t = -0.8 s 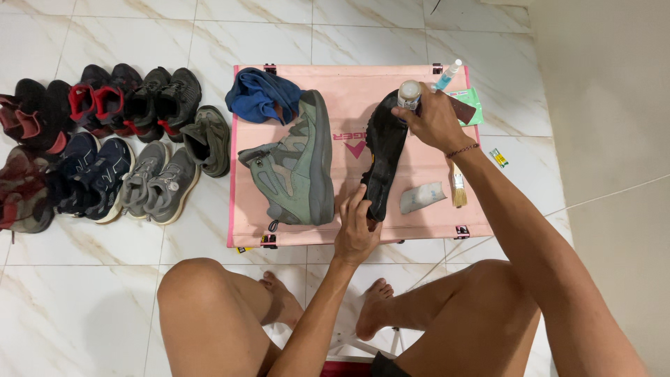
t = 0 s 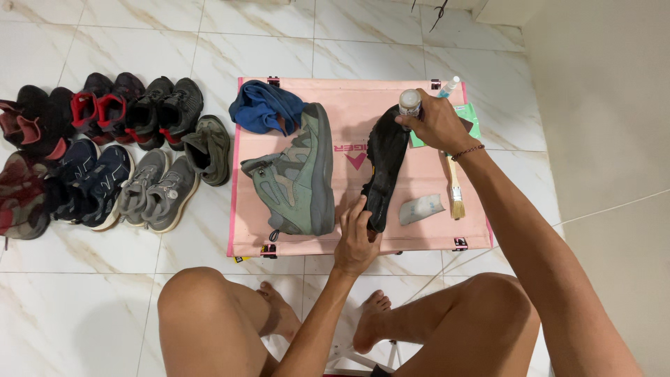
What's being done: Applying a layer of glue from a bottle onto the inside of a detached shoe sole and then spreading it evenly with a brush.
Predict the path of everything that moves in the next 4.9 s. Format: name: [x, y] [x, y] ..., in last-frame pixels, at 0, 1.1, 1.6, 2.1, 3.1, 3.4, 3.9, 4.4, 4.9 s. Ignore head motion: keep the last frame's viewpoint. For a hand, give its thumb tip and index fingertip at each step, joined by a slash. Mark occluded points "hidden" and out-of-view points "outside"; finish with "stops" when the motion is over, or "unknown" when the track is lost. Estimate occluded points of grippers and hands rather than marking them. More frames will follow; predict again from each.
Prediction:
glue bottle with blue label: [409, 106] [408, 96] [404, 96] [408, 98] [419, 101] [438, 102] [443, 105] [451, 90] [377, 81]
left hand: [377, 225]/[373, 212] [384, 225]/[369, 212] [388, 224]/[367, 210] stops
right hand: [395, 119]/[414, 108] [392, 105]/[410, 98] [387, 105]/[398, 95] [389, 107]/[400, 95] [401, 109]/[409, 93] [427, 100]/[435, 105] [452, 90]/[456, 104] [468, 90]/[460, 95] [363, 92]/[371, 78]

